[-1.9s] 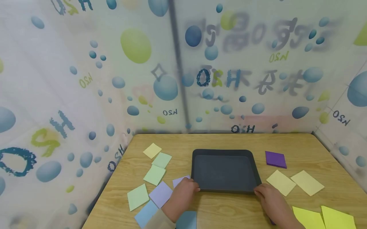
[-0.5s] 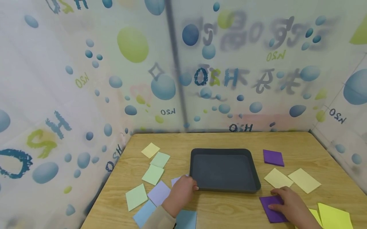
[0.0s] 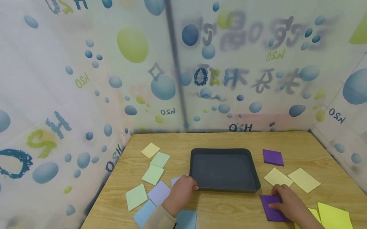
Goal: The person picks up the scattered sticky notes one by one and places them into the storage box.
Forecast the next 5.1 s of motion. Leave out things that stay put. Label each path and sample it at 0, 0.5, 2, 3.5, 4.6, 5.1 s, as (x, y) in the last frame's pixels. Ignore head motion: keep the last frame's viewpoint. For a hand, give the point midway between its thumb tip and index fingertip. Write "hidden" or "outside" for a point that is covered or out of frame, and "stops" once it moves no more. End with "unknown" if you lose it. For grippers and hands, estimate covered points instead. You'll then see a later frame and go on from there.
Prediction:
dark purple sticky note pad: (275, 208) (275, 208) (261, 185) (245, 178) stops
right hand: (267, 200) (269, 197) (259, 175) (242, 168) (244, 170) (244, 171)

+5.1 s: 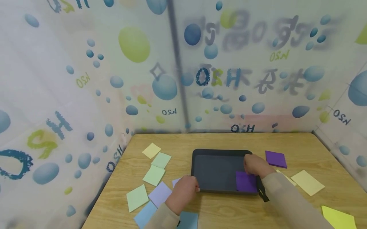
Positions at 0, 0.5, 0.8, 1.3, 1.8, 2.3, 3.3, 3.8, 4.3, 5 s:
right hand: (246, 172) (246, 172) (245, 173) (242, 172) (243, 167) (249, 164) (271, 159) stops

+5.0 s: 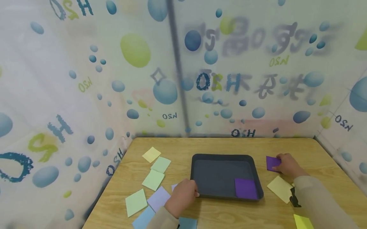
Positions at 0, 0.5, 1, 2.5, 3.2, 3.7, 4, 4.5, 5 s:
dark purple sticky note pad: (276, 164) (276, 164) (276, 164) (277, 166) (269, 166) (264, 168) (261, 168) (256, 173) (255, 176)
right hand: (273, 163) (273, 163) (275, 160) (278, 158) (270, 157) (264, 158) (260, 159) (254, 162) (251, 165)

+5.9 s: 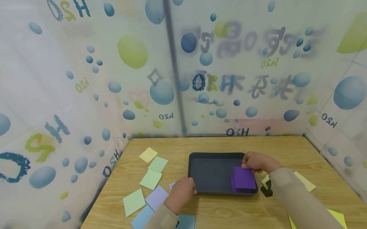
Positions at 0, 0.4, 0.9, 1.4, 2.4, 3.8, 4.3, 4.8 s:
dark purple sticky note pad: (245, 178) (243, 180) (242, 183) stops
right hand: (240, 168) (239, 171) (238, 172) (237, 173) (238, 175) (236, 170) (240, 170) (253, 170)

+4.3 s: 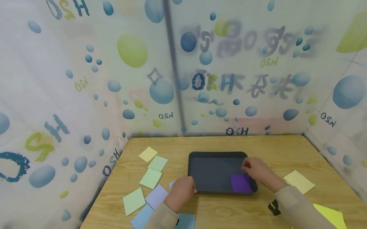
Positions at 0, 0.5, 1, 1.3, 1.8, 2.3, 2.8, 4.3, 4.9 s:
pale yellow sticky note pad: hidden (274, 184) (274, 184) (274, 184) (274, 183) (274, 182) (273, 180) (262, 166) (252, 162)
right hand: (240, 169) (252, 169) (261, 172) (266, 175) (269, 179) (269, 178) (270, 172) (258, 160) (248, 156)

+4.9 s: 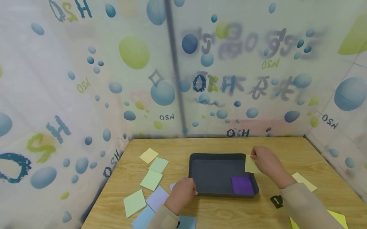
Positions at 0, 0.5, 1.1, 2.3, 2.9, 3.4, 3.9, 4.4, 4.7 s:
pale yellow sticky note pad: (253, 163) (244, 164) (240, 165) (239, 167) stops
right hand: (249, 157) (240, 157) (235, 158) stops

